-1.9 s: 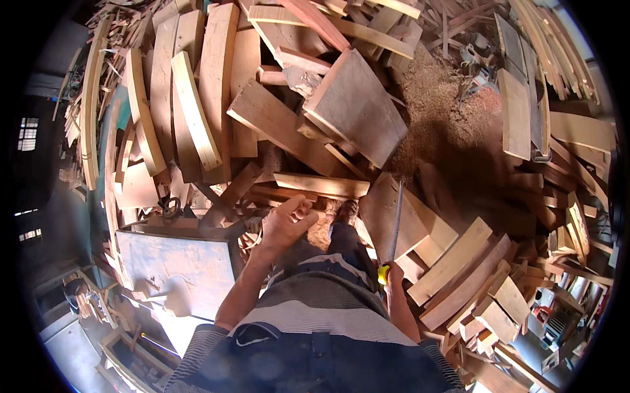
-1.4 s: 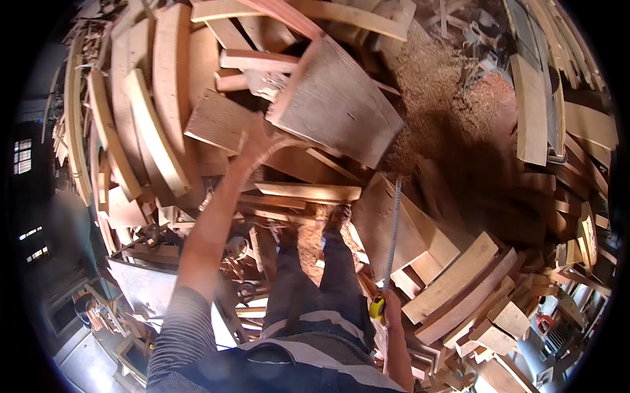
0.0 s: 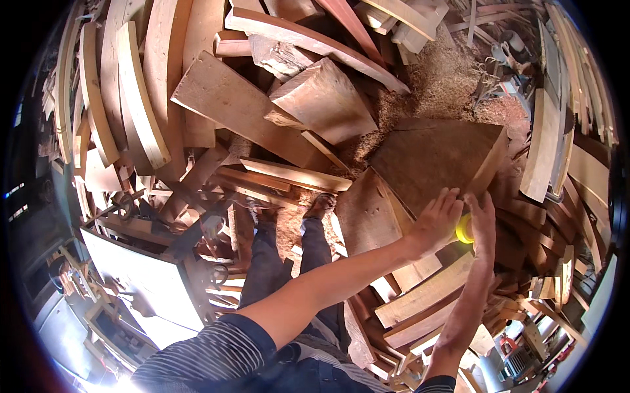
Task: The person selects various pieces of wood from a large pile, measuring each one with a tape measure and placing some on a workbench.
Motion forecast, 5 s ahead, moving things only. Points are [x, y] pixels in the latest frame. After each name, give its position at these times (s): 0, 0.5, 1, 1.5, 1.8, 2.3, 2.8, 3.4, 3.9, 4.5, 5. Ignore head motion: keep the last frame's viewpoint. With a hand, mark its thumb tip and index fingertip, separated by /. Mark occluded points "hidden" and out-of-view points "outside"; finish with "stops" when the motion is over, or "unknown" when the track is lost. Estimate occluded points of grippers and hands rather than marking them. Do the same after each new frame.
yellow tape measure: [465, 229] [484, 214] [486, 212] [490, 197] [493, 190] [494, 163] [485, 125] [403, 127] [337, 316] [325, 316] [311, 295]
wide thick wooden slab: [438, 167] [450, 164] [452, 162] [451, 153] [450, 150] [447, 135] [433, 116] [370, 104] stops
smooth reddish-brown board: [325, 100] [325, 100] [358, 159] [353, 182] [350, 183] [370, 198] [375, 189] stops
rough-sawn plank with bark edge and knot hole: [283, 118] [283, 118] [283, 118] [283, 118] [283, 118] [283, 118] [283, 118] [283, 118] [283, 118] [305, 151] [238, 252]
left hand: [455, 223]/[458, 197] [301, 98]/[285, 73] [354, 188]/[352, 166] [341, 235]/[347, 214] [334, 235]/[341, 216] [375, 255]/[377, 239] [325, 213]/[319, 201] [273, 139]/[260, 132] [288, 114]/[273, 114] [292, 172]/[285, 164] [225, 286]/[225, 271]
right hand: [469, 191]/[469, 191] [485, 175]/[483, 171] [487, 176]/[485, 172] [490, 158]/[487, 158] [492, 151]/[488, 152] [487, 124]/[481, 131] [465, 89]/[467, 99] [386, 90]/[393, 95] [337, 293]/[336, 292] [324, 300]/[325, 296] [305, 275]/[300, 274]

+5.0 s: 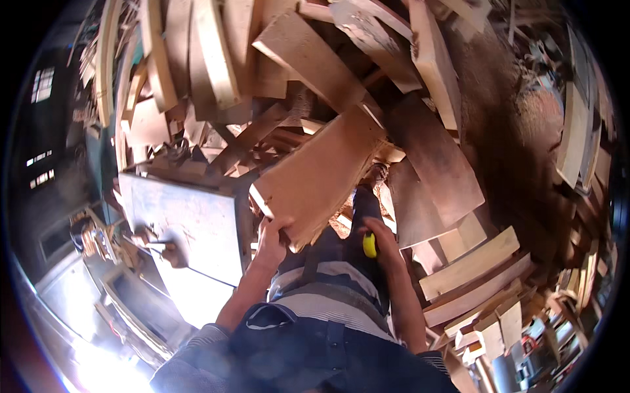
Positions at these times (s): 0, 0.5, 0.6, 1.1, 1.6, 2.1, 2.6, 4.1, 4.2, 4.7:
yellow tape measure: [370, 245] [317, 227] [296, 230] [303, 263] [296, 291] [284, 281] [293, 277] [268, 296] [270, 297] [280, 321]
rough-sawn plank with bark edge and knot hole: [317, 175] [270, 207] [255, 213] [233, 215] [224, 234] stops
left hand: [289, 220]/[290, 206] [266, 302]/[263, 276] [261, 304]/[260, 278] [248, 286]/[249, 281] [275, 294]/[278, 284] [276, 292]/[278, 284] [279, 281]/[281, 270] [244, 282]/[253, 268] [242, 287]/[255, 274] [265, 314]/[275, 307]
right hand: [367, 222]/[361, 223] [289, 212]/[293, 208] [267, 220]/[273, 213] [275, 252]/[283, 248] [259, 293]/[268, 266] [273, 280]/[278, 271] [276, 280]/[283, 266] [240, 284]/[252, 283] [247, 282]/[258, 281] [180, 159]/[190, 160]

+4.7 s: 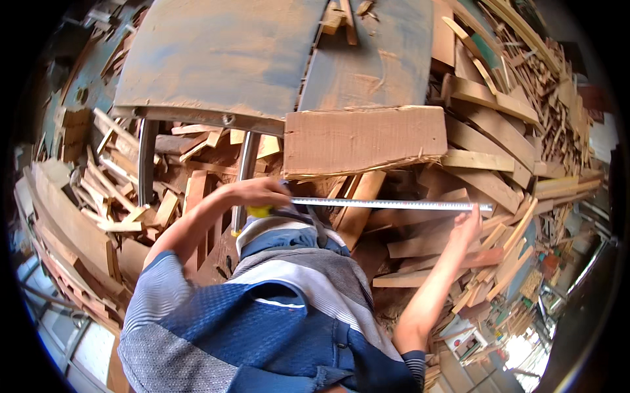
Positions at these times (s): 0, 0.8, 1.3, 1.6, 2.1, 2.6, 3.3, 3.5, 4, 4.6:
yellow tape measure: [259, 208] [237, 149] [239, 146] [291, 190] [340, 229] [358, 263] [361, 260] [368, 252] [387, 296] [401, 319]
rough-sawn plank with bark edge and knot hole: [364, 140] [364, 140] [364, 140] [364, 140] [364, 140] [362, 138] [361, 142] [347, 141] [376, 181] [405, 221]
left hand: [291, 203]/[289, 205] [261, 133]/[254, 139] [262, 130]/[256, 135] [316, 169]/[314, 172] [359, 212]/[350, 212] [296, 146]/[298, 144] [305, 152]/[300, 142] [287, 160]/[281, 144] [348, 252]/[356, 233] [384, 187]/[373, 151]
right hand: [473, 200]/[468, 201] [357, 232]/[354, 231] [353, 235]/[351, 235] [363, 191]/[353, 184] [373, 202]/[363, 200] [382, 243]/[370, 243] [373, 232]/[363, 225] [381, 224]/[370, 215] [400, 276]/[383, 234] [438, 302]/[425, 283]

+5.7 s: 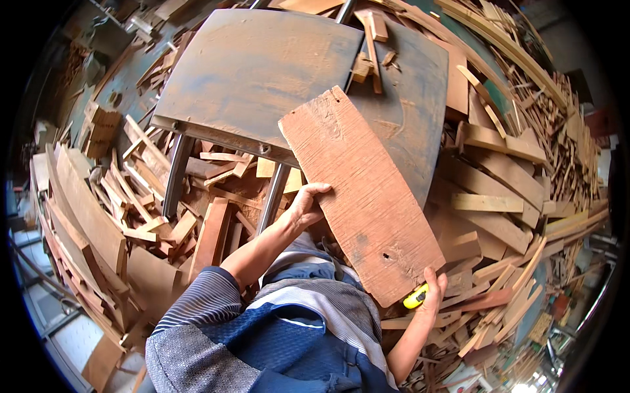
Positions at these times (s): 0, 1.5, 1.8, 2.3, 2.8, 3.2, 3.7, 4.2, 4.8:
yellow tape measure: [416, 296] [404, 301] [409, 308] [417, 280] [406, 270] [386, 250] [364, 250] [350, 271] [349, 272]
rough-sawn plank with bark edge and knot hole: [361, 195] [338, 209] [331, 232] [340, 224] [328, 216] [303, 204] [278, 199] [284, 198] [283, 196]
left hand: [329, 186]/[339, 179] [284, 198]/[268, 183] [282, 216]/[297, 206] [262, 210]/[245, 195] [251, 194]/[243, 179] [225, 185]/[221, 181] [206, 180]/[199, 173] [207, 176]/[200, 178] [205, 177]/[193, 166]
right hand: [428, 267]/[431, 264] [404, 277]/[419, 258] [405, 285]/[423, 265] [415, 252]/[413, 246] [403, 242]/[405, 247] [379, 221]/[381, 227] [358, 221]/[365, 230] [346, 244]/[353, 252] [349, 244]/[350, 247]

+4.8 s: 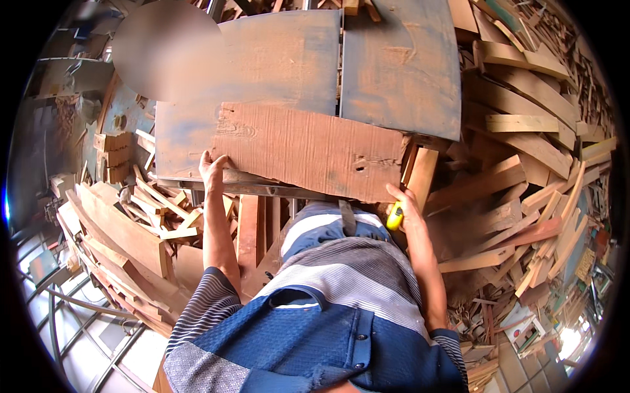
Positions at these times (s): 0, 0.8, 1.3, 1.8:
yellow tape measure: [396, 215] [416, 254] [427, 289] [432, 308]
rough-sawn plank with bark edge and knot hole: [307, 149] [318, 160] [367, 165] [471, 218]
left hand: [224, 155]/[210, 149] [246, 164]/[272, 143] [288, 123]/[322, 111] [469, 163]/[477, 142]
right hand: [389, 185]/[392, 188] [409, 233]/[419, 202] [431, 258]/[442, 247] [434, 284]/[451, 280]

